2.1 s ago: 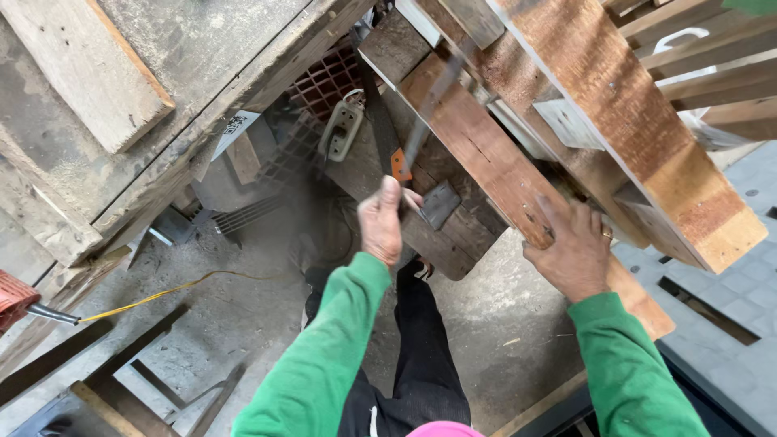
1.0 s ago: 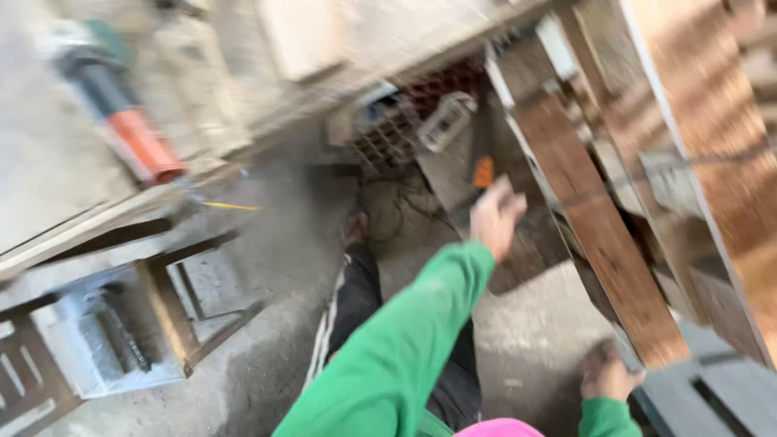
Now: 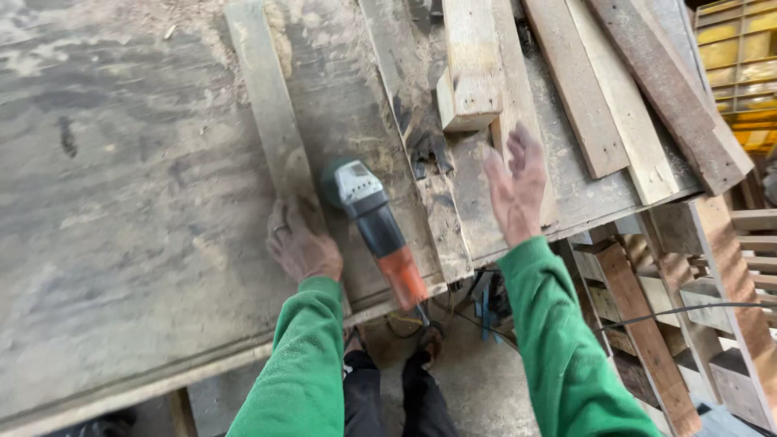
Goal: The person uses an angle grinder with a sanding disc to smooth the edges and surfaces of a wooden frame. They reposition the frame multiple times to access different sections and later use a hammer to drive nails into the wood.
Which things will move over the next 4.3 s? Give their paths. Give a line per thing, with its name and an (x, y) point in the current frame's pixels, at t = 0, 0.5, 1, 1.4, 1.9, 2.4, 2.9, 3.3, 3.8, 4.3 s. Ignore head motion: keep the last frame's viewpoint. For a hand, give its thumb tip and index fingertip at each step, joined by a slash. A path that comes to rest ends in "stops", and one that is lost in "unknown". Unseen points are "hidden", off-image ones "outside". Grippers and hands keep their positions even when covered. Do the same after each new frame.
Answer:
claw hammer: outside outside outside outside outside outside outside outside outside (143, 430)
pale wooden frame piece with three blocks: (471, 55) (504, 2) (580, 8) (580, 64) stops
left hand: (320, 229)/(291, 199) (325, 199)/(304, 177) (332, 205)/(310, 178) (333, 204)/(314, 178) (332, 199)/(314, 178) (345, 175)/(327, 149) (180, 410)/(182, 401) outside outside outside
right hand: (487, 153)/(520, 126) (490, 66)/(516, 17) (497, 70)/(519, 40) (412, 115)/(436, 72) (409, 115)/(431, 81) (385, 173)/(386, 156) (338, 408)/(338, 400) outside outside outside/(206, 435)

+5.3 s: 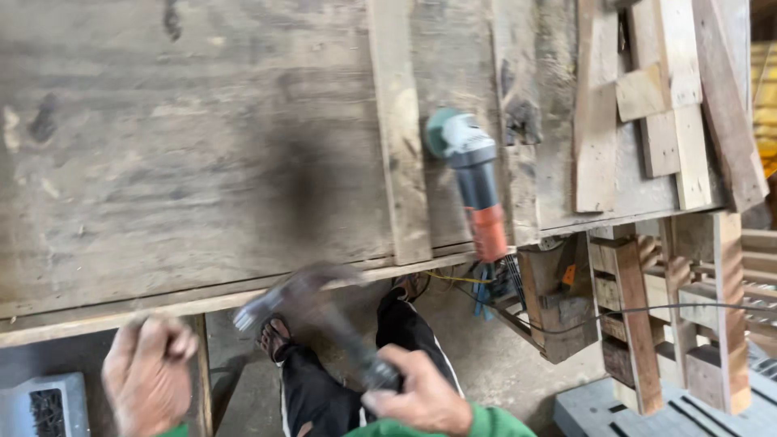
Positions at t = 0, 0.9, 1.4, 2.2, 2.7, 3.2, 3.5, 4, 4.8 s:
claw hammer: (340, 330) (648, 39) (631, 17) (633, 9) (633, 16) (617, 35) outside outside outside
steel nail: hidden outside (509, 26) (497, 83) (494, 77) stops
left hand: (158, 326)/(161, 320) outside outside (532, 36)/(539, 29) (538, 20)/(550, 15) outside outside outside outside
right hand: (370, 397)/(375, 381) (581, 135)/(574, 143) (566, 111)/(564, 118) (557, 115)/(559, 115) (561, 121)/(561, 130) (552, 133)/(552, 141) (617, 71)/(615, 69) (556, 90)/(559, 91) (629, 84)/(616, 82)

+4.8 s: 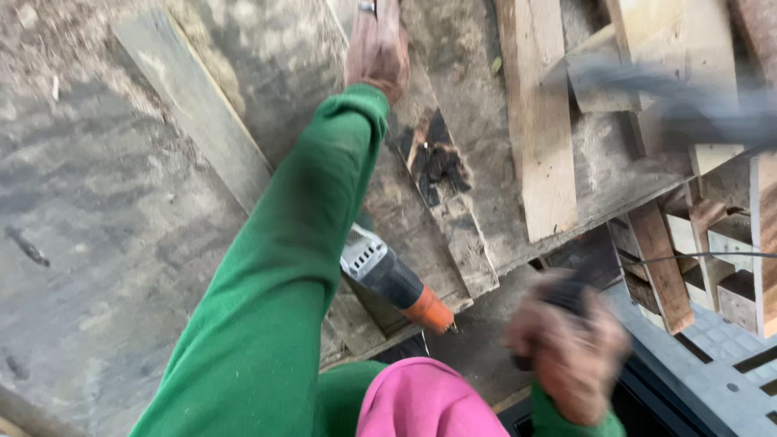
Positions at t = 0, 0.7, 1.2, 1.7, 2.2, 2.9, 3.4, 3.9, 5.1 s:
claw hammer: (625, 225) (697, 345) (514, 244) (652, 357) (545, 265) (475, 239) (466, 208) (645, 392) (701, 340)
steel nail: hidden hidden hidden hidden (336, 7) (363, 106) (389, 86) (362, 100) hidden
left hand: (401, 38)/(398, 6) (392, 37)/(399, 9) (400, 29)/outside (391, 12)/outside (349, 19)/outside (374, 112)/(374, 103) (393, 93)/(389, 80) (231, 97)/(215, 72) (202, 101)/(157, 71)
right hand: (564, 307)/(548, 294) (584, 307)/(554, 305) (468, 264)/(482, 259) (524, 299)/(518, 279) (489, 308)/(497, 297) (471, 297)/(479, 301) (451, 272)/(460, 274) (493, 303)/(475, 275) (462, 235)/(463, 227)

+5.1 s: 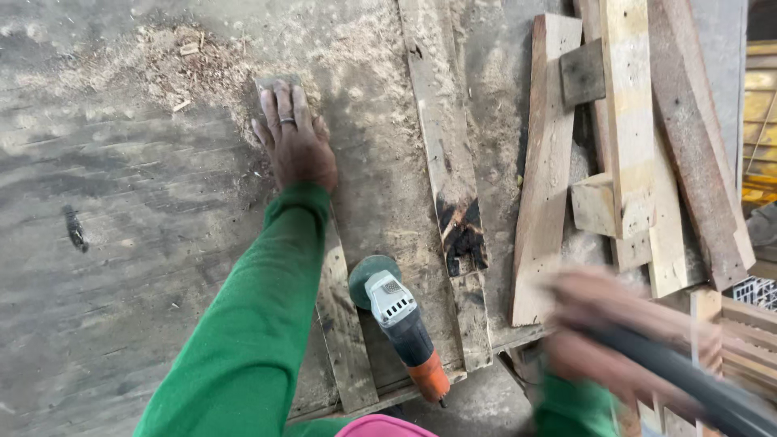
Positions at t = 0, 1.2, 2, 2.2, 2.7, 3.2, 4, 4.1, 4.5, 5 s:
claw hammer: (680, 370) (482, 249) outside outside outside outside outside stops
left hand: (318, 116)/(296, 85) (316, 141)/(310, 120) outside outside outside outside outside outside outside outside
right hand: (509, 268)/(505, 265) (490, 320)/(487, 327) outside outside outside outside outside outside outside outside

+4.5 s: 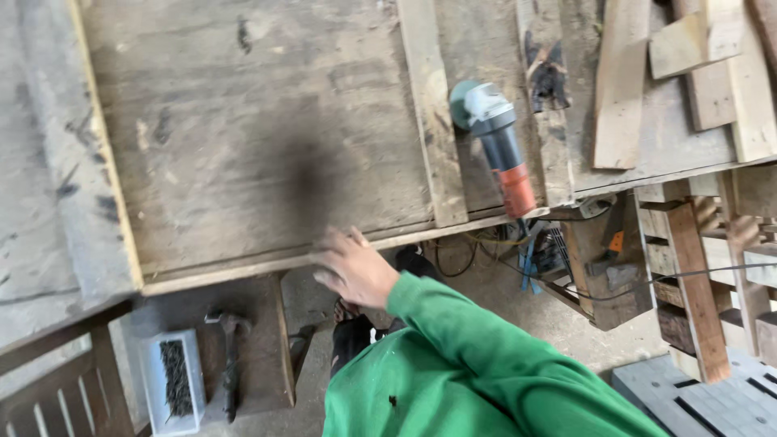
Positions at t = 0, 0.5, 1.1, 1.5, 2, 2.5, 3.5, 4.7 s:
pale wooden frame piece with three blocks: (710, 30) (710, 30) (710, 30) (710, 30) outside outside (331, 92) (315, 107)
left hand: (401, 288)/(407, 283) (441, 239)/(449, 231) (587, 80)/(612, 68) (505, 41)/(509, 20) (505, 38)/(509, 20) (487, 22)/(480, 7) (261, 134)/(232, 117) (254, 130)/(198, 104)
right hand: (324, 279)/(318, 257) (454, 218)/(455, 213) (466, 180)/(466, 179) (666, 41)/(670, 30) outside outside (376, 58)/(364, 55) (377, 82)/(358, 51)

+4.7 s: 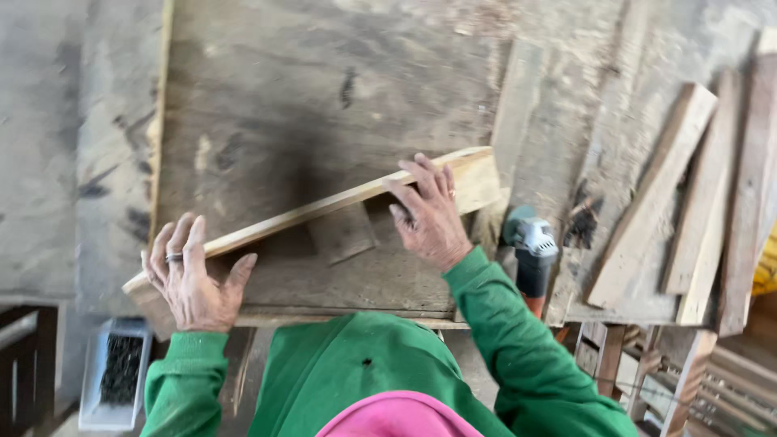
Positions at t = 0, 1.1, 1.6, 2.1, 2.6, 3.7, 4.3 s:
orange and black angle grinder: (532, 261) (536, 275) (551, 271) (528, 243) (382, 243) (318, 267) (350, 246)
pale wooden frame piece with three blocks: (330, 212) (348, 269) (367, 205) stops
left hand: (264, 249)/(210, 212) (478, 241)/(483, 194) (485, 318)/(469, 308) (510, 347)/(520, 328) (377, 342)/(340, 296) (343, 276)/(343, 264) (376, 255)/(374, 246)
right hand: (400, 212)/(392, 183) (530, 307)/(548, 285) (540, 301)/(549, 286) (519, 278)/(502, 272) (367, 299)/(373, 278) (340, 323)/(334, 257) (369, 300)/(368, 237)

